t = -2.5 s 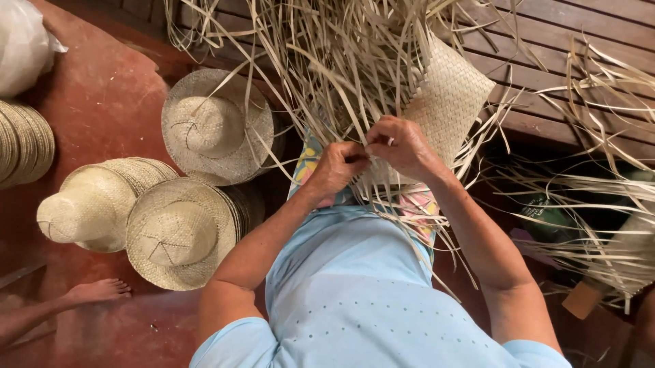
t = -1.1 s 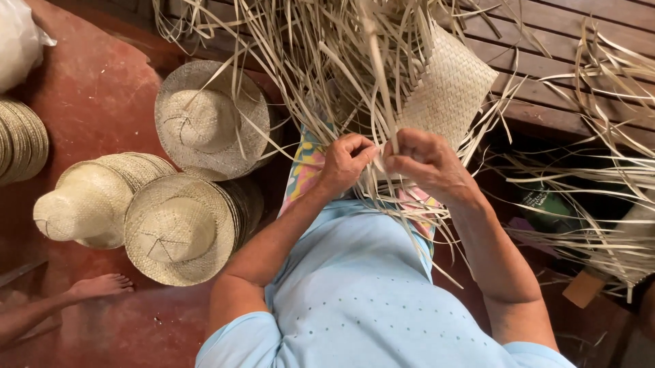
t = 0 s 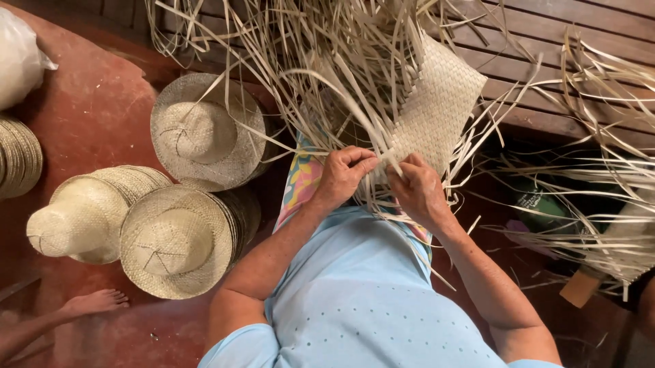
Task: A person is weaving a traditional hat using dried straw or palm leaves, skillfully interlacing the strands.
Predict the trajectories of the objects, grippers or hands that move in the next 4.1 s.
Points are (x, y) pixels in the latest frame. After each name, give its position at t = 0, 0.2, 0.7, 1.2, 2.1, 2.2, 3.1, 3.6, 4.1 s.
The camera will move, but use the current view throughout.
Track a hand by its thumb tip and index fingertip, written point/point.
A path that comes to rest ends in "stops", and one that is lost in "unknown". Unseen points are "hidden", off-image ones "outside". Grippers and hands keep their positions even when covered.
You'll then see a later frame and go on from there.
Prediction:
left hand: (380, 158)/(379, 159) (378, 158)/(378, 158) (378, 161)/(371, 161) (377, 156)/(373, 162) (374, 153)/(369, 164) (373, 151)/(370, 161) (371, 154)/(370, 159) (371, 150)/(361, 167) (382, 155)/(368, 173)
right hand: (388, 175)/(400, 186) (385, 175)/(386, 172) (390, 149)/(379, 141) (376, 142)/(380, 141) (381, 177)/(378, 177) (393, 172)/(389, 179) (383, 153)/(379, 146) (393, 172)/(393, 174) (389, 174)/(392, 181)

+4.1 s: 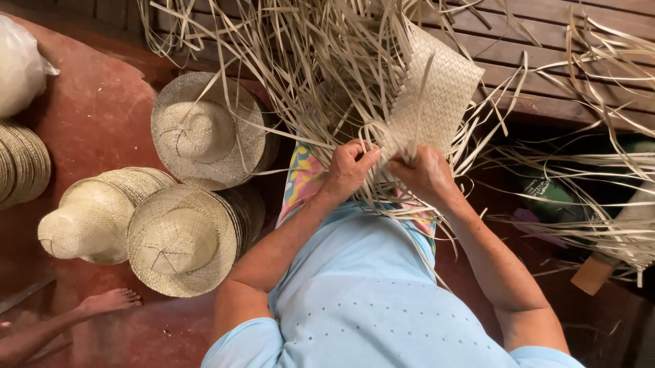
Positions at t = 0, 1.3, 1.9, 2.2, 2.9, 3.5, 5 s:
left hand: (380, 151)/(367, 169) (378, 146)/(367, 160) (386, 147)/(373, 159) (387, 145)/(376, 153) (375, 131)/(369, 139) (373, 140)/(362, 167) (402, 205)/(400, 205)
right hand: (387, 170)/(391, 176) (375, 138)/(376, 128) (415, 151)/(410, 149) (507, 157)/(585, 125) (392, 199)/(396, 202) (389, 194)/(390, 201) (409, 139)/(409, 118)

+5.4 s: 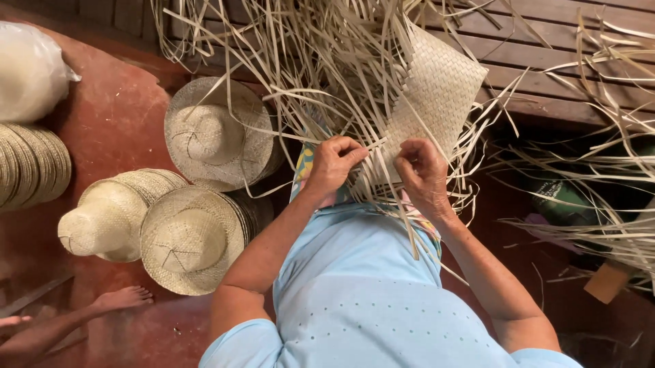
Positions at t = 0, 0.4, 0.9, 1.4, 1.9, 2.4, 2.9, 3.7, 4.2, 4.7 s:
left hand: (370, 150)/(365, 153) (371, 154)/(368, 157) (367, 160)/(372, 157) (368, 154)/(372, 156) (373, 152)/(373, 151) (376, 154)/(377, 153) (377, 159)/(373, 159) (374, 147)/(375, 155) (382, 152)/(381, 153) (381, 155)/(376, 156)
right hand: (397, 159)/(402, 146) (367, 154)/(365, 145) (370, 145)/(369, 143) (371, 152)/(371, 157) (377, 163)/(375, 151) (379, 171)/(376, 170) (382, 144)/(375, 140) (379, 177)/(380, 179) (388, 168)/(385, 176) (391, 145)/(384, 138)

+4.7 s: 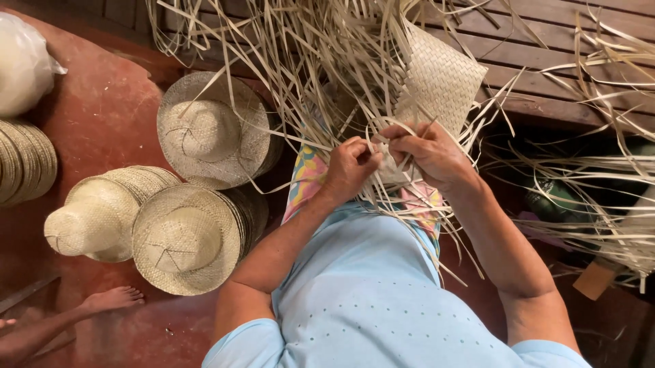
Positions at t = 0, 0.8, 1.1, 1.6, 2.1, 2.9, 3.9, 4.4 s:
left hand: (381, 154)/(376, 155) (381, 148)/(368, 163) (381, 147)/(370, 163) (388, 154)/(373, 160) (388, 145)/(382, 154) (387, 143)/(378, 149) (377, 143)/(369, 160) (378, 150)/(360, 152)
right hand: (392, 145)/(385, 137) (389, 170)/(393, 162) (411, 166)/(405, 169) (390, 142)/(380, 142) (386, 137)/(382, 126) (366, 229)/(359, 218) (399, 195)/(400, 199) (388, 163)/(385, 150)

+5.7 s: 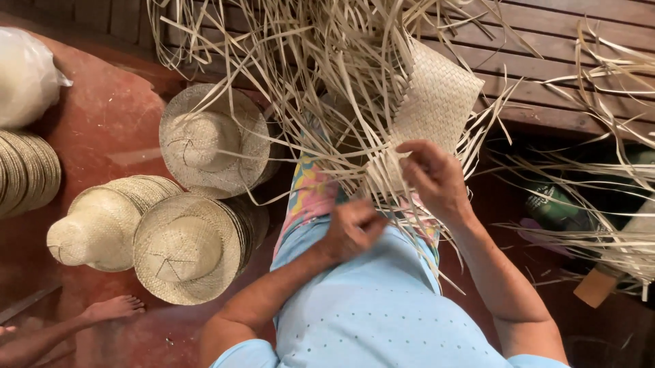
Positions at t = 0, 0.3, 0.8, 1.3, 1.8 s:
left hand: (386, 220)/(380, 226) (371, 153)/(360, 157) (371, 165)/(367, 165) (368, 165)/(372, 160) (373, 162)/(378, 159)
right hand: (406, 165)/(399, 149) (369, 200)/(381, 196) (381, 181)/(384, 181) (369, 153)/(363, 150) (376, 157)/(372, 161)

